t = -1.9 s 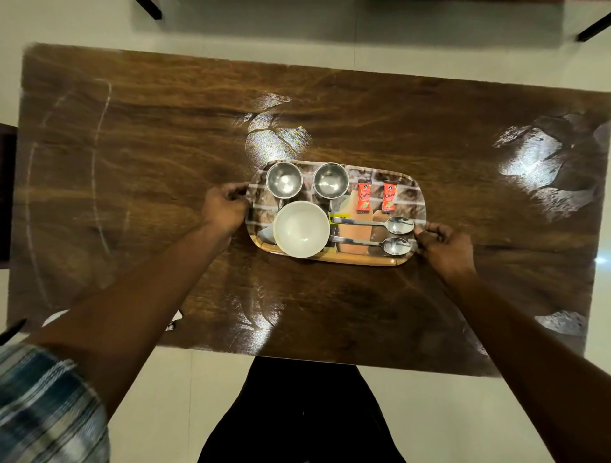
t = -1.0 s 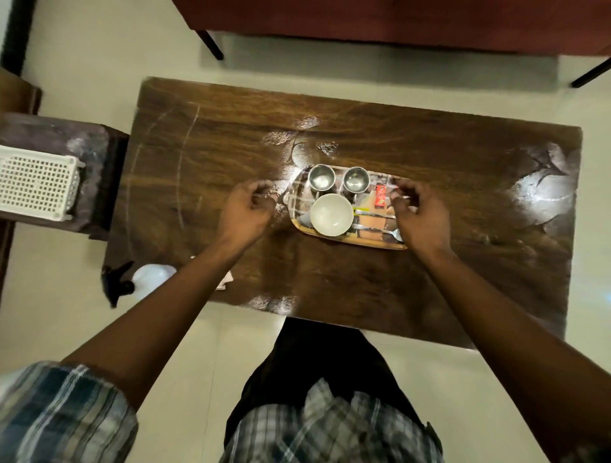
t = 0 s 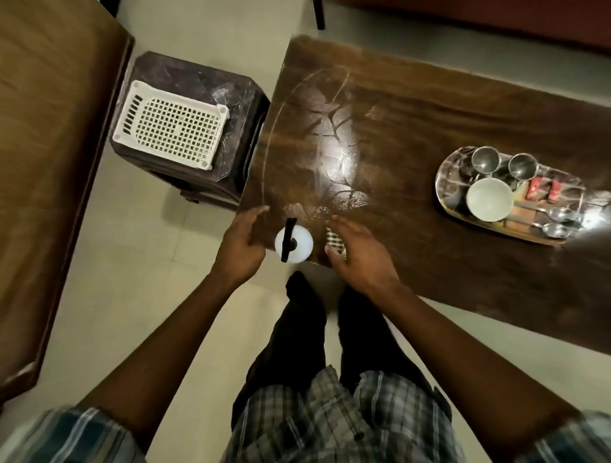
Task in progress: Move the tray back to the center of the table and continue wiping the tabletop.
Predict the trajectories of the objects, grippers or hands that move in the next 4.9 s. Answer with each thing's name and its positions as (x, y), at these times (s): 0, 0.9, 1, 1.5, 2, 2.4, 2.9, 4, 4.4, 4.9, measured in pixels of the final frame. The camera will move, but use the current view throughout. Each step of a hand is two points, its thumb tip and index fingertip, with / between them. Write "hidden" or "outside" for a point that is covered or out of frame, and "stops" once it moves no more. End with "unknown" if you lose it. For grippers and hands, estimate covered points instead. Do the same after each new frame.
white spray bottle with black nozzle: (293, 242) (290, 224) (287, 206) (300, 153) (300, 141) (291, 136) (284, 133) (279, 177) (289, 194) (275, 229)
checkered rag: (337, 242) (342, 242) (347, 231) (379, 107) (323, 96) (325, 69) (281, 91) (332, 119) (320, 179) (319, 195)
left hand: (253, 249)/(266, 212) (300, 214)/(295, 181) (296, 193)/(295, 166) (318, 135)/(319, 118) (313, 123)/(316, 107) (302, 117)/(305, 100) (296, 111)/(292, 100) (294, 159)/(292, 142) (304, 179)/(309, 160) (291, 215)/(298, 197)
right hand: (329, 249)/(329, 222) (340, 257)/(335, 232) (346, 244)/(341, 215) (376, 118)/(378, 94) (327, 103)/(315, 85) (320, 82)/(313, 65) (286, 86)/(271, 75) (343, 115)/(329, 99) (328, 189)/(310, 174) (317, 209)/(308, 186)

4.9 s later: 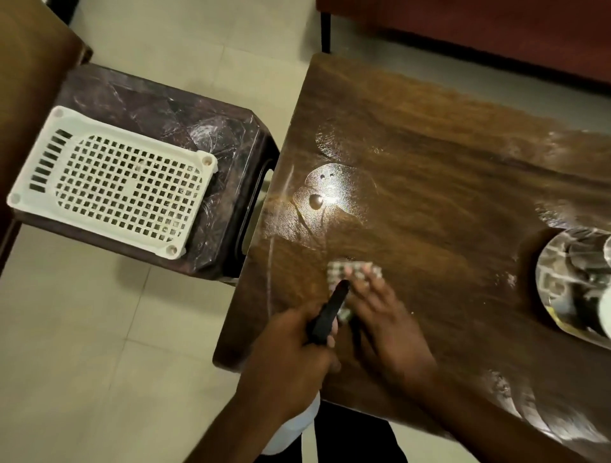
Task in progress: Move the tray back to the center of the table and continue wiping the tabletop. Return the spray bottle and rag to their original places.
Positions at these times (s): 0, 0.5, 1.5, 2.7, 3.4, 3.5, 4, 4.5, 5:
white spray bottle with black nozzle: (301, 382) (260, 436) (223, 429) (227, 459) hidden hidden hidden hidden outside
checkered rag: (351, 284) (353, 225) (256, 356) (329, 396) outside outside hidden outside (69, 179)
left hand: (331, 359)/(345, 328) (280, 414)/(290, 384) (245, 410)/(247, 372) (259, 439)/(258, 394) unknown
right hand: (356, 317)/(342, 280) (350, 257)/(342, 218) (270, 367)/(239, 356) (334, 441)/(314, 393) outside outside unknown

